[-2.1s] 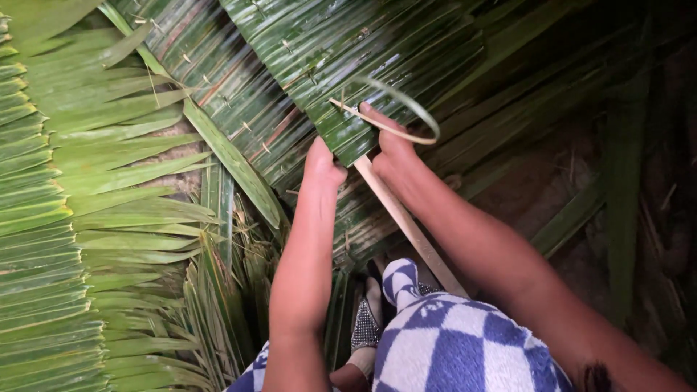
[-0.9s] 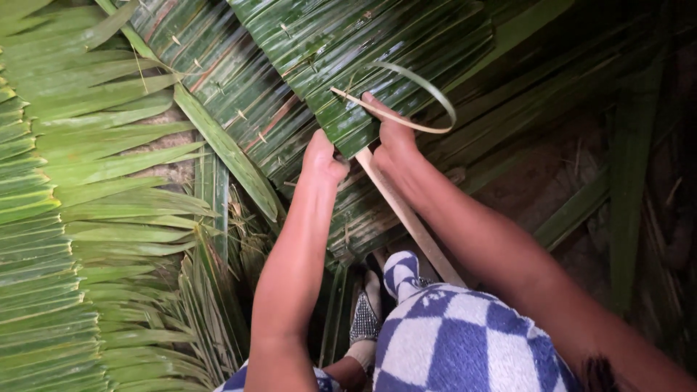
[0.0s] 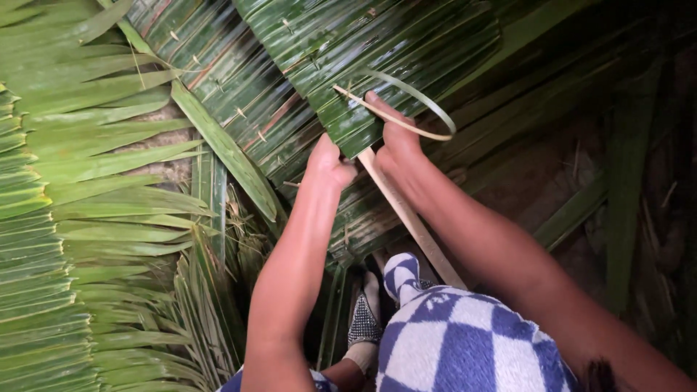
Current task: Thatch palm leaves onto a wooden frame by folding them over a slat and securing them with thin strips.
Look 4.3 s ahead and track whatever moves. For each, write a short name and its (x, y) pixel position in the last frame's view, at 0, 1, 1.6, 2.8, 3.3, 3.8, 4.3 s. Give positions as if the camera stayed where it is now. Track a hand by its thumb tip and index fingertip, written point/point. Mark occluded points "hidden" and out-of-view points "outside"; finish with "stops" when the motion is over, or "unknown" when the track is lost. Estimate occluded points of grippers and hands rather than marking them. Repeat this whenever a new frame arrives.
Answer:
stitched palm thatch panel: (365, 49) (369, 50) (370, 52) (378, 54) (385, 53) (384, 47) (380, 48)
thin binding strip: (452, 132) (454, 139) (485, 131) (459, 148) (471, 150) (437, 146) (441, 150)
left hand: (349, 119)/(352, 123) (343, 128)/(350, 133) (354, 132)/(357, 127) (351, 113)/(359, 101) (342, 117)/(352, 100) (356, 125)/(361, 115) (354, 121)/(351, 124)
right hand: (360, 88)/(376, 103) (362, 90)/(378, 108) (368, 98)/(378, 102) (375, 91)/(388, 102) (382, 84)/(394, 99) (385, 89)/(405, 106) (380, 89)/(403, 110)

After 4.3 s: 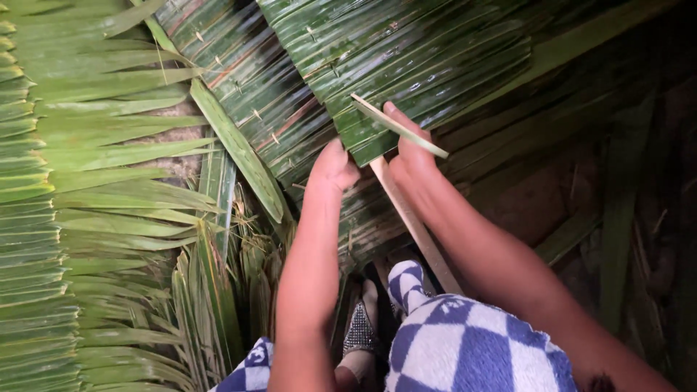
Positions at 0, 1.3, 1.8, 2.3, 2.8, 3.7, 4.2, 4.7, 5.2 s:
stitched palm thatch panel: (387, 52) (376, 61) (379, 64) (394, 60) (383, 47) (372, 42) (369, 36) (359, 25) (363, 33)
thin binding strip: (444, 154) (468, 144) (471, 150) (483, 152) (479, 129) (454, 124) (351, 97) (273, 78) (339, 91)
left hand: (359, 122)/(356, 126) (335, 104)/(352, 107) (328, 99)/(348, 100) (319, 111)/(347, 106) (354, 121)/(360, 117) (341, 115)/(332, 121) (371, 124)/(370, 130) (204, 18)/outside (326, 75)/(323, 74)
right hand: (385, 93)/(406, 114) (374, 100)/(388, 117) (379, 103)/(388, 117) (393, 98)/(399, 112) (392, 106)/(401, 116) (371, 100)/(379, 107) (370, 103)/(377, 103) (375, 101)/(367, 111) (374, 92)/(378, 106)

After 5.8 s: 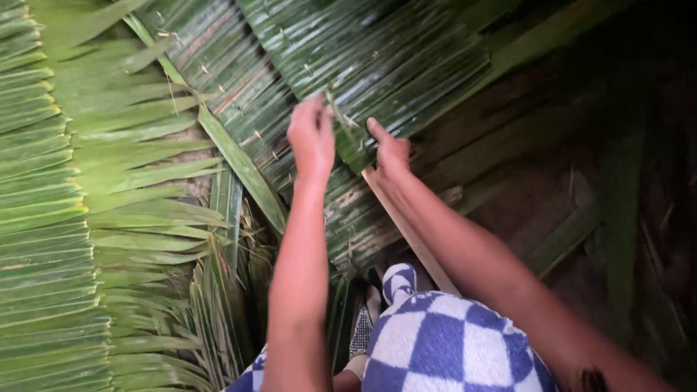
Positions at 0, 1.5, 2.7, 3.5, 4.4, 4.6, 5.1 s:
stitched palm thatch panel: (359, 60) (360, 61) (354, 61) (338, 40) (347, 58) (346, 54) (391, 49)
wooden slat: (409, 232) (418, 237) (405, 246) (428, 253) (424, 252) (424, 247) (320, 340)
thin binding strip: (335, 112) (304, 63) (315, 85) (250, 68) (272, 50) (347, 92) (347, 92)
left hand: (328, 112)/(326, 105) (364, 155)/(375, 166) (365, 159)/(361, 144) (354, 163)/(374, 175) (351, 158)/(371, 168) (371, 169)/(359, 150) outside/(145, 380)
right hand: (373, 116)/(381, 124) (369, 116)/(375, 131) (398, 138)/(408, 127) (373, 159)/(372, 178) (356, 146)/(358, 167) (365, 150)/(362, 175) (489, 164)/(469, 183)

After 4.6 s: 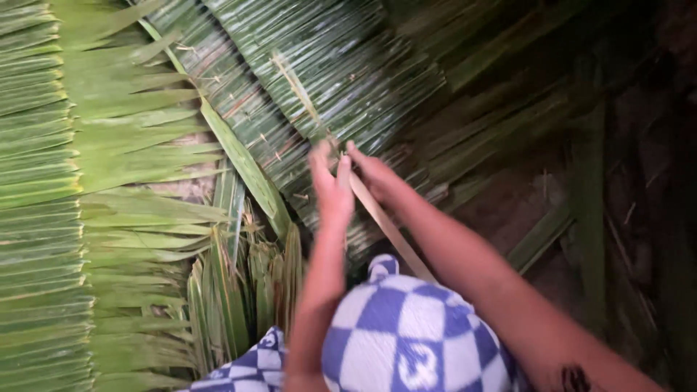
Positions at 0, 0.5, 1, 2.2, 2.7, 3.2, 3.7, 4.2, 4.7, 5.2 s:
stitched palm thatch panel: (327, 60) (368, 57) stops
wooden slat: (390, 229) (440, 249) stops
long green palm leaf: hidden hidden (226, 310) hidden hidden hidden (378, 165) (395, 150) (388, 147) (393, 152)
long green palm leaf: hidden hidden hidden (217, 357) (217, 357) (179, 347) (188, 335) (411, 138) (411, 118) (412, 124)
left hand: (346, 161)/(335, 144) (135, 368)/(123, 352) (232, 382)/(233, 370) (295, 340)/(289, 333) (297, 334)/(276, 323) outside (116, 340)/(60, 319) (412, 159)/(411, 109) (405, 133)/(409, 96) (410, 153)/(397, 119)
right hand: (345, 148)/(344, 173) (455, 160)/(439, 178) (339, 124)/(327, 110) unknown

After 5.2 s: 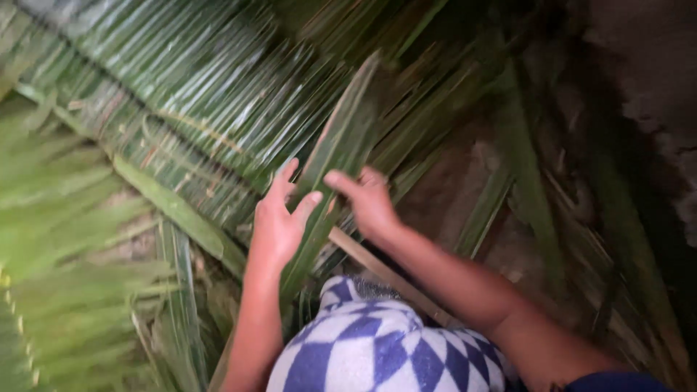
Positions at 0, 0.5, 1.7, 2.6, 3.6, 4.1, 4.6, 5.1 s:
stitched palm thatch panel: (207, 71) (207, 71) (207, 71) (207, 71) (207, 71) (207, 71) (207, 71) (262, 120)
wooden slat: (390, 275) (390, 275) (390, 275) (390, 275) (390, 275) (390, 275) (390, 275) (347, 254)
long green palm leaf: (327, 180) (306, 210) (303, 211) (310, 177) (328, 172) (324, 169) (325, 169) (316, 154)
long green palm leaf: (319, 172) (297, 203) (298, 203) (305, 169) (322, 164) (319, 162) (320, 162) (311, 147)
left hand: (318, 205)/(301, 173) (276, 229)/(266, 227) (291, 227)/(266, 213) (293, 193)/(284, 198) (287, 202)/(282, 205) (267, 191)/(274, 194) (296, 220)/(307, 239) (279, 208)/(293, 222)
right hand: (323, 173)/(335, 172) (334, 163)/(348, 165) (302, 187)/(315, 191) (302, 180)/(312, 182) (358, 175)/(333, 178) (301, 177)/(314, 179) (298, 175)/(314, 181) (287, 171)/(303, 164)

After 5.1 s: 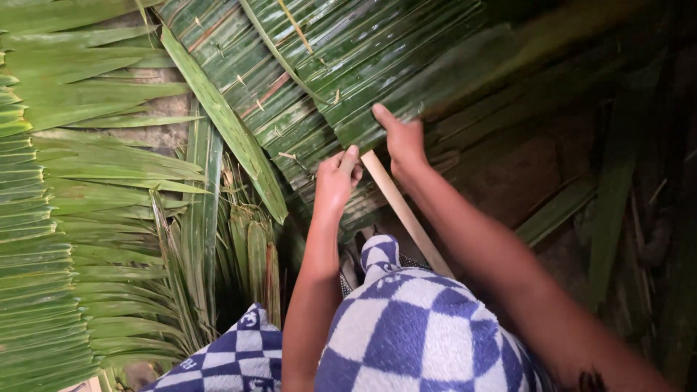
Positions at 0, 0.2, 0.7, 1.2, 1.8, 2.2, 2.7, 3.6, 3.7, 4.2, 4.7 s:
stitched palm thatch panel: (365, 46) (360, 48) (361, 44) (360, 32) (359, 27) (351, 15) (358, 13) (357, 16) (355, 19) (358, 21) (364, 22)
thin binding strip: (267, 41) (267, 41) (267, 41) (267, 41) (267, 41) (267, 41) (267, 41) (273, 111) (281, 125) (370, 145) (436, 166)
long green palm leaf: (408, 100) (403, 89) (405, 86) (400, 89) (400, 86) (402, 87) (404, 86) hidden hidden hidden hidden
long green palm leaf: (404, 91) (399, 82) (401, 78) (395, 81) (395, 77) (397, 78) (399, 76) hidden hidden hidden hidden
left hand: (353, 148)/(361, 166) (346, 140)/(356, 158) (334, 127)/(332, 132) (344, 98)/(330, 93) (348, 113)/(346, 120) (350, 117)/(346, 127) (356, 99)/(344, 105) (311, 59)/(310, 68) (325, 87)/(324, 91) (347, 85)/(344, 89) (355, 89)/(348, 90)
right hand: (371, 111)/(386, 108) (365, 102)/(379, 101) (366, 98)/(377, 96) (365, 103)/(379, 100) (361, 97)/(368, 103) (364, 103)/(364, 111) (355, 101)/(371, 104) (365, 103)/(377, 109) (363, 101)/(373, 106) stops

